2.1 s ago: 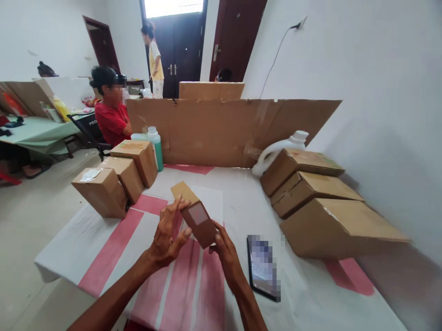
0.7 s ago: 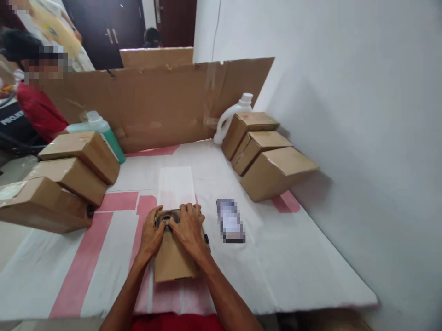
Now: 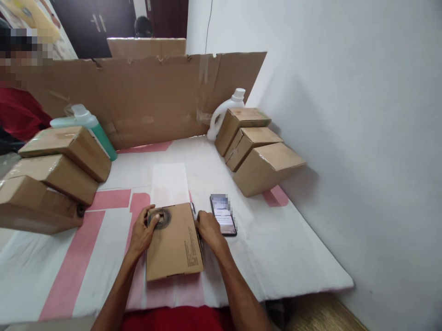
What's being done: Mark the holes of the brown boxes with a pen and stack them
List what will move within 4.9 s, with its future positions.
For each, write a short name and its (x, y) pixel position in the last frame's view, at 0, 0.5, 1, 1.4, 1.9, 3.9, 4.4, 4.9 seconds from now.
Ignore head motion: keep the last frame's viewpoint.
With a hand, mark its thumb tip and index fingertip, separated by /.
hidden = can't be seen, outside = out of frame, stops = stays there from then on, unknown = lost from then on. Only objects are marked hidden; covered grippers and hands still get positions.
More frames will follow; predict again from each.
flat brown box with small printed text: (173, 241) (174, 247) (176, 244) (177, 240) (177, 240) hidden (160, 249) (178, 241)
black and white pen: (194, 212) (185, 218) (189, 222) (209, 190) (197, 204) (194, 206) stops
black smartphone: (224, 214) (224, 214) (224, 214) (224, 214) (224, 214) (167, 238) (172, 234) (216, 219)
left hand: (158, 215)/(154, 207) (170, 237)/(151, 210) (170, 237)/(151, 209) (168, 232)/(150, 209) (168, 231)/(150, 208) unknown
right hand: (196, 221)/(196, 224) (176, 213)/(176, 213) (182, 217)/(181, 224) (200, 189)/(203, 196) (200, 204)/(206, 203) (178, 227)/(159, 234) (186, 222)/(167, 229) (221, 211)/(220, 216)

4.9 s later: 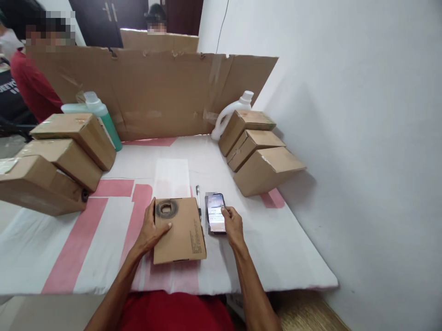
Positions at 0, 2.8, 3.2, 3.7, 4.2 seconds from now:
flat brown box with small printed text: (179, 230) hidden (281, 192) stops
long brown box with white label: (39, 186) (53, 204) (115, 208) (151, 186) (154, 242)
left hand: (170, 222)/(154, 198) (93, 239)/(75, 228) (149, 228)/(140, 203) (147, 178)/(157, 164) (151, 204)/(155, 194)
right hand: (221, 206)/(219, 211) (102, 194)/(100, 200) (166, 198)/(146, 212) (179, 193)/(179, 187) (181, 190)/(186, 204)

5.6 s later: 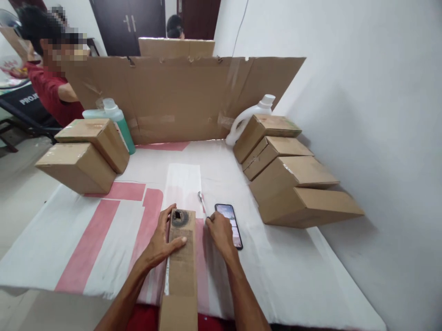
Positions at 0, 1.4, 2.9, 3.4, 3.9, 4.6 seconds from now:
long brown box with white label: (180, 271) (178, 278) hidden hidden (179, 293) (180, 276)
black smartphone: (230, 224) (226, 222) (167, 248) (172, 245) (195, 236) (224, 222)
right hand: (209, 219)/(209, 222) (216, 224)/(224, 221) (183, 230)/(162, 229) (188, 228)/(164, 228) (209, 222)/(184, 224) (228, 218)/(225, 220)

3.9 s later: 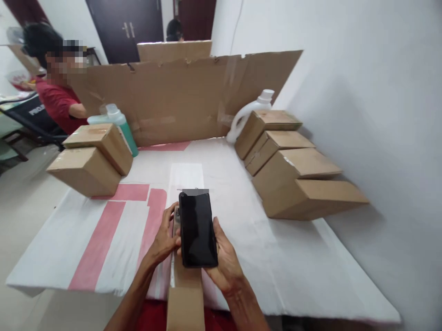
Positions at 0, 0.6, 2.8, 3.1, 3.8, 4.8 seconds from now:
long brown box with white label: (185, 287) (358, 221) stops
plain brown taped box: (84, 171) (84, 171) (84, 171) (87, 183) (150, 207) (153, 216)
black smartphone: (198, 229) (227, 218) (222, 219) stops
left hand: (186, 231)/(176, 205) (174, 223)/(169, 202) (50, 189)/(47, 189) (76, 199)/(86, 194) (172, 256)/(168, 213) (139, 184)/(143, 199)
right hand: (211, 216)/(187, 219) (231, 214)/(229, 216) (183, 216)/(186, 213) (103, 187)/(110, 181) (178, 201)/(169, 209) (177, 194)/(173, 193)

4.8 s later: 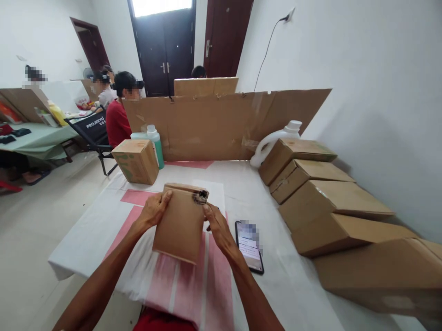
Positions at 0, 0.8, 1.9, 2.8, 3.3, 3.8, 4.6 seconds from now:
plain brown taped box: (181, 222) (197, 278) (198, 277) (197, 277) (198, 275) (197, 276) (182, 277)
black and white pen: (220, 221) (220, 221) (254, 216) (247, 213) (227, 233) stops
black smartphone: (249, 246) (249, 246) (249, 246) (249, 246) (250, 238) (243, 236) (215, 273)
left hand: (171, 191)/(170, 207) (217, 230)/(210, 234) (211, 254)/(205, 222) (210, 253)/(204, 222) (210, 250)/(204, 221) (210, 251)/(204, 223) (195, 239)/(203, 223)
right hand: (204, 206)/(198, 206) (223, 229)/(214, 231) (239, 222)/(239, 230) (236, 222)/(238, 227) (239, 242)/(244, 243) (237, 242)/(244, 240) (228, 257)/(198, 267)

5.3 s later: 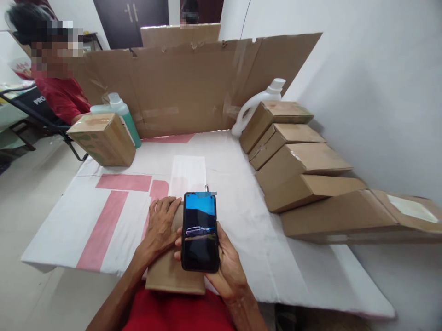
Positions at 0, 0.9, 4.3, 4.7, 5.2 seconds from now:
brown box with green print: (104, 140) (104, 140) (135, 182) (139, 205) (162, 200)
black smartphone: (200, 232) (226, 210) (221, 214) stops
left hand: (180, 224)/(182, 202) (188, 224)/(180, 197) (144, 188)/(145, 160) (124, 163)/(133, 152) (126, 162)/(142, 157)
right hand: (217, 218)/(187, 225) (234, 205)/(229, 213) (177, 176)/(164, 186) (185, 193)/(183, 193) (194, 165)/(185, 178)

